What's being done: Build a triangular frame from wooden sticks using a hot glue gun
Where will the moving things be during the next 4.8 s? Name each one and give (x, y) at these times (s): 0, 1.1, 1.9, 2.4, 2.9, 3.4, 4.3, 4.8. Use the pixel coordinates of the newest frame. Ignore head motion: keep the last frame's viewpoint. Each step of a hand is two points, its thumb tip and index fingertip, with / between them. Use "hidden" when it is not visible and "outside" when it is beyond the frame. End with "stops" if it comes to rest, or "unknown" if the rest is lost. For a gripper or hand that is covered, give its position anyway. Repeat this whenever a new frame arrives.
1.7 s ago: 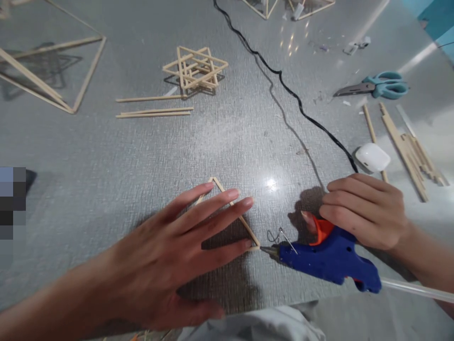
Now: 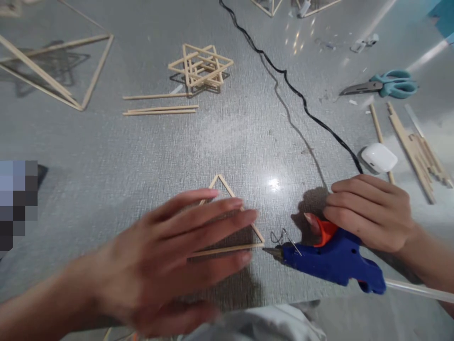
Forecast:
blue hot glue gun: (338, 259) (343, 243) (338, 244) (332, 251) (330, 248) (332, 251) (353, 234) (361, 202)
left hand: (214, 297)/(242, 256) (185, 264)/(199, 161) (185, 255)/(198, 161) (184, 256)/(198, 162) (186, 257)/(198, 161) (185, 257)/(198, 162) (183, 263)/(199, 163) (172, 283)/(196, 168)
right hand: (325, 208)/(326, 220) (317, 201)/(334, 216) (322, 204)/(330, 215) (325, 209)/(326, 218) (312, 207)/(329, 219) (326, 212)/(326, 218) (324, 193)/(345, 207) (359, 174)/(355, 182)

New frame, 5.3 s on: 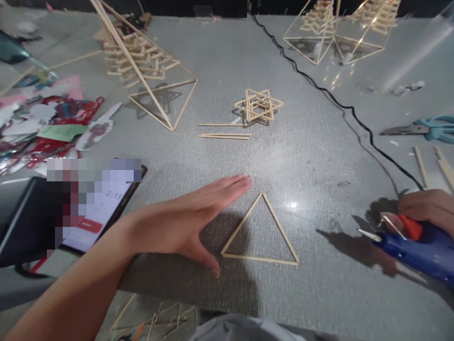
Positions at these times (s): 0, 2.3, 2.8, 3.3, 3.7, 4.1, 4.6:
blue hot glue gun: (424, 250) hidden hidden (423, 256) (427, 267) (401, 287) (386, 289)
left hand: (219, 278)/(250, 182) (222, 259)/(252, 181) (224, 256)/(251, 180) (222, 260)/(250, 182) (229, 250)/(251, 181) (261, 294)/(297, 283) (253, 309)/(299, 277)

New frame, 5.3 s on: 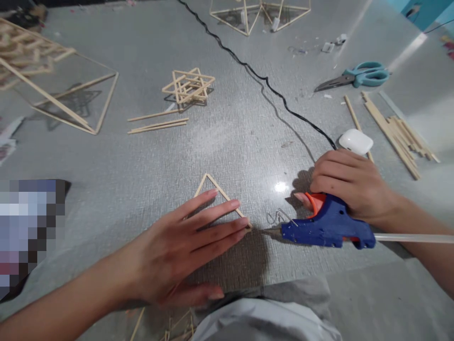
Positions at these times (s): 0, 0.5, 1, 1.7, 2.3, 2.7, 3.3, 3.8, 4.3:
blue hot glue gun: (329, 225) (327, 226) (320, 224) (316, 230) (316, 230) (319, 232) (322, 237) (320, 237) (318, 238)
left hand: (223, 287)/(247, 234) (223, 290)/(247, 233) (222, 289)/(248, 233) (224, 297)/(248, 234) (222, 296)/(249, 235) (220, 296)/(248, 234) (221, 292)/(247, 234) stops
right hand: (309, 186)/(315, 195) (307, 187)/(312, 196) (306, 187)/(309, 196) (305, 187)/(308, 197) (306, 188)/(308, 199) (294, 195)/(312, 202) (296, 194)/(310, 203) (299, 192)/(296, 196) (298, 192)/(298, 196)

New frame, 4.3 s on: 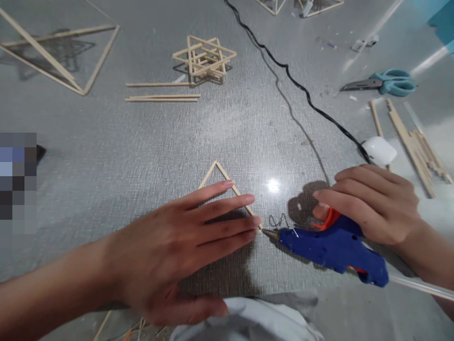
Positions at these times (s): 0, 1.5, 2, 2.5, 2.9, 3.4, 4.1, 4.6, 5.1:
left hand: (223, 298)/(259, 239) (226, 297)/(261, 240) (222, 295)/(263, 239) (220, 297)/(264, 239) (221, 296)/(266, 238) (222, 295)/(260, 238) (228, 298)/(258, 238) (230, 301)/(259, 238) (234, 298)/(264, 238)
right hand: (318, 196)/(318, 200) (317, 198)/(322, 208) (321, 196)/(323, 212) (323, 194)/(323, 210) (320, 196)/(325, 211) (319, 193)/(325, 204) stops

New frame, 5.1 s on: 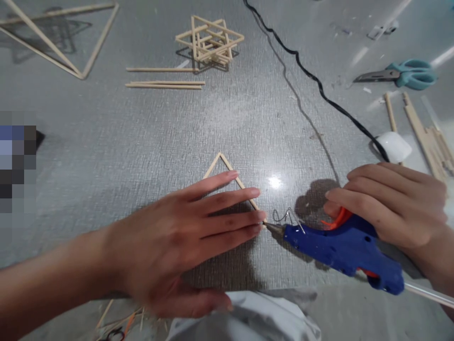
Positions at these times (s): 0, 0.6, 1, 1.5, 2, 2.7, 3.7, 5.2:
left hand: (237, 293)/(269, 234) (228, 290)/(265, 239) (228, 291)/(266, 238) (231, 290)/(262, 235) (230, 289)/(265, 235) (233, 295)/(260, 232) (235, 293)/(259, 233) (226, 292)/(269, 230)
right hand: (323, 195)/(330, 203) (328, 200)/(332, 206) (331, 203)/(332, 206) (344, 211)/(333, 205) (344, 215)/(333, 206) (350, 224)/(333, 204) (337, 197)/(330, 197) (331, 199)/(324, 212)

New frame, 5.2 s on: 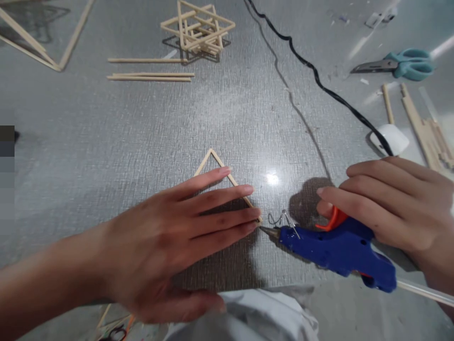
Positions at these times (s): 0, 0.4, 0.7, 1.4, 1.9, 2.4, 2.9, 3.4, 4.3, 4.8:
blue hot glue gun: (343, 247) (345, 239) (365, 224) (356, 233) (345, 184) (335, 155) stops
left hand: (219, 293)/(263, 229) (218, 288)/(260, 227) (216, 294)/(266, 227) (228, 297)/(259, 237) (230, 302)/(258, 233) (222, 293)/(264, 234) (221, 306)/(264, 231) (166, 183)/(158, 196) (226, 254)/(252, 230) (229, 261)/(250, 233)
right hand: (327, 195)/(320, 208) (324, 193)/(327, 197) (342, 174)/(347, 170) (326, 185)/(320, 189) (357, 163)/(341, 160) (351, 202)/(345, 174) (276, 247)/(274, 216) (262, 239)/(264, 203) (275, 243)/(264, 211) (279, 244)/(262, 215)

